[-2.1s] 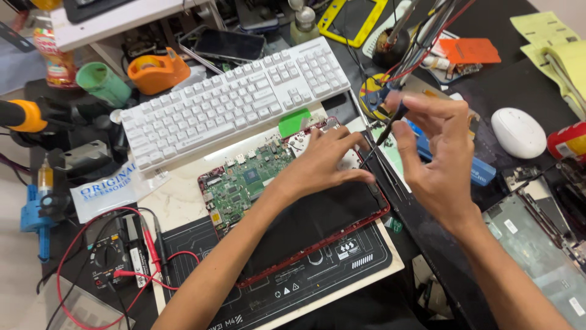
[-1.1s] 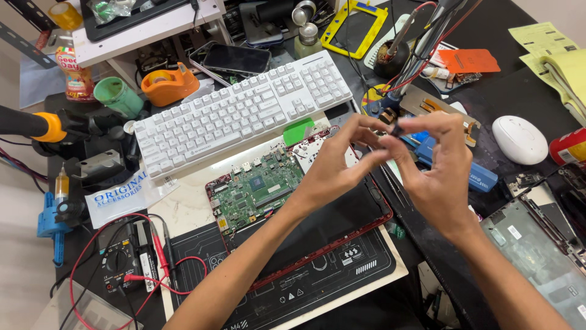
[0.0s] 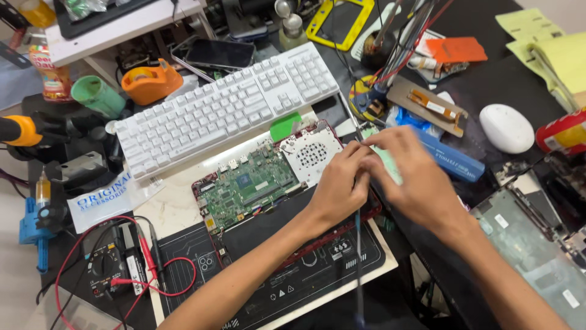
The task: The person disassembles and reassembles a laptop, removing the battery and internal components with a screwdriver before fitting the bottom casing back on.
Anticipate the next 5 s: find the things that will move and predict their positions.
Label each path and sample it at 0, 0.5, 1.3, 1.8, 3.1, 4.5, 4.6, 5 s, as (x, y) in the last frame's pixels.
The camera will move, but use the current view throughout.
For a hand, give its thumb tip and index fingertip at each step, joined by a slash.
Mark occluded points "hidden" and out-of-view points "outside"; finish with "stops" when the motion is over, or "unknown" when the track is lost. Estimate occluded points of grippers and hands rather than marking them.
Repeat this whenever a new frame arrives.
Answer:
black precision screwdriver with blue cap: (359, 270) (358, 293) (459, 234) (427, 166) (385, 113) (383, 121) (378, 125) (370, 128)
white computer mouse: (506, 128) (506, 128) (506, 128) (491, 124) hidden (493, 126) stops
left hand: (362, 173)/(376, 163) (353, 187)/(361, 181) (375, 192)/(398, 171) (360, 173)/(386, 152) (363, 156)/(366, 145) (361, 162)/(365, 146) (361, 162)/(364, 150) (357, 156)/(361, 148)
right hand: (371, 157)/(376, 136) (358, 311)/(377, 296) (450, 182)/(441, 191) (482, 142)/(494, 108) (465, 93)/(451, 80) (370, 136)/(412, 86) (366, 138)/(402, 94) (367, 136)/(390, 99)

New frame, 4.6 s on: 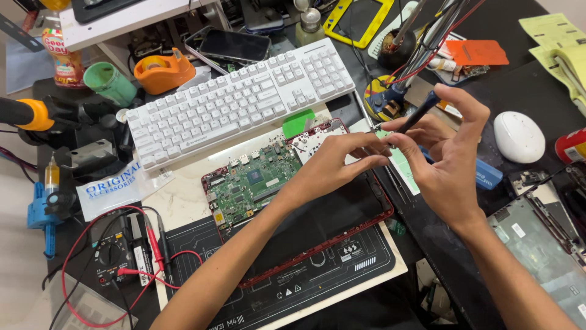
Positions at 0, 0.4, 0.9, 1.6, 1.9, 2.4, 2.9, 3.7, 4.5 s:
black precision screwdriver with blue cap: (407, 125) (397, 127) (392, 129) (397, 132) (405, 142) (399, 134) (500, 102) (492, 111) (508, 89)
left hand: (384, 161)/(387, 149) (380, 155)/(383, 147) (378, 152)/(385, 140) (363, 159)/(386, 141) (370, 153)/(382, 144) (385, 133)/(401, 119) (389, 136)/(394, 136) (403, 133)/(403, 128) (410, 141)/(412, 129)
right hand: (393, 137)/(438, 95) (395, 135)/(425, 99) (393, 134)/(421, 102) (388, 139)/(424, 108) (398, 133)/(438, 109) (401, 137)/(426, 112) (506, 97)/(575, 63) (500, 96)/(569, 57) (534, 84)/outside

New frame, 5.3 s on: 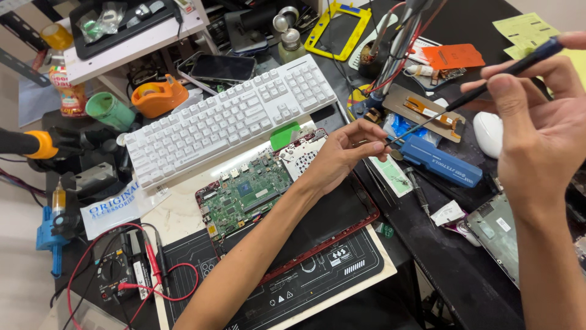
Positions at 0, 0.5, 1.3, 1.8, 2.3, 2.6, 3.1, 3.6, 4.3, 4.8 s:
black precision screwdriver with blue cap: (467, 97) (471, 107) (290, 162) (227, 199) (201, 217) (200, 224) (191, 235) (188, 237) (184, 222) (175, 237)
left hand: (379, 146)/(382, 138) (370, 148)/(374, 141) (239, 213)/(240, 203) (194, 209)/(198, 199) (197, 206)/(200, 197) (200, 205)/(199, 196) (192, 202)/(197, 195) (192, 203)/(198, 196) stops
right hand: (498, 77)/(502, 79) (514, 89)/(498, 96) (308, 144)/(342, 118) (242, 184)/(252, 157) (218, 202)/(218, 170) (215, 213)/(209, 185) (207, 230)/(195, 210) (205, 233)/(190, 214) (196, 232)/(185, 208) (182, 250)/(173, 222)

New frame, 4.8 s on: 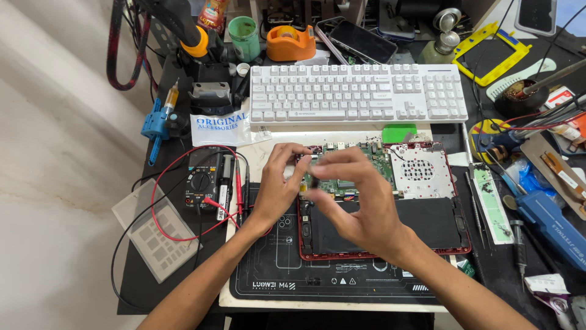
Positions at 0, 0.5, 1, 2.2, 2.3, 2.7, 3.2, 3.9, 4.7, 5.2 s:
black precision screwdriver with blue cap: (314, 181) (318, 182) (322, 181) (313, 187) (312, 187) (307, 186) (458, 121) hidden hidden hidden
left hand: (308, 159)/(309, 153) (308, 161)/(309, 153) (310, 161)/(310, 155) (313, 161)/(311, 156) (313, 162)/(311, 155) (311, 169)/(310, 156) (313, 166)/(312, 158) (317, 169)/(316, 160) stops
right hand: (309, 196)/(327, 167) (309, 192)/(330, 166) (310, 191)/(328, 165) (311, 198)/(319, 182) (308, 202)/(318, 183) (306, 202)/(317, 180) (450, 133)/(462, 95) (443, 142)/(449, 135) (381, 163)/(383, 150) (392, 158)/(383, 149)

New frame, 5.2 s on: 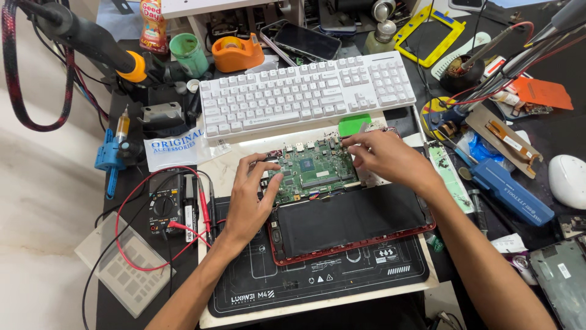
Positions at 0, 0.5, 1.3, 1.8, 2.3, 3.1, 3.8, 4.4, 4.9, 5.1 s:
black laptop bottom casing with grey inside: (562, 284) (562, 284) (562, 284) (562, 284) (562, 284) (562, 284) outside outside outside outside
left hand: (279, 178)/(276, 169) (277, 173)/(277, 168) (279, 171)/(269, 161) (279, 175)/(272, 164) (282, 179)/(277, 164) (316, 185)/(314, 171) (519, 294)/(522, 278) (549, 306)/(542, 297) (519, 270)/(516, 271) (484, 240)/(492, 238)
right hand: (351, 150)/(342, 143) (349, 152)/(346, 139) (378, 144)/(377, 125) (388, 133)/(394, 120) (388, 124)/(395, 123) (425, 159)/(425, 136) (570, 293)/outside outside (561, 244)/outside (549, 243)/(573, 204)

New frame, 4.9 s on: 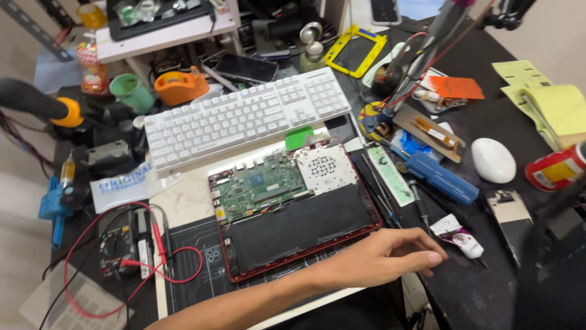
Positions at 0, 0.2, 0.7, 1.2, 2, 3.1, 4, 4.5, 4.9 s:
black laptop bottom casing with grey inside: (554, 266) (509, 237) (369, 147) (256, 149) (273, 187) (270, 192) (350, 216) (292, 203) (280, 203)
left hand: (435, 257)/(440, 258) (406, 234)/(420, 231) (237, 181)/(245, 153) (162, 200)/(161, 167) (180, 226)/(182, 191) (195, 230)/(197, 194) (217, 303)/(246, 240) (213, 246)/(224, 212) (206, 248)/(215, 210)
right hand: (485, 227)/(509, 182) (475, 227)/(491, 189) (442, 226)/(440, 195) (371, 205)/(369, 190) (379, 201)/(380, 189) (370, 180)/(365, 159) (411, 174)/(405, 161) (397, 181)/(393, 162) (378, 181)/(374, 160)

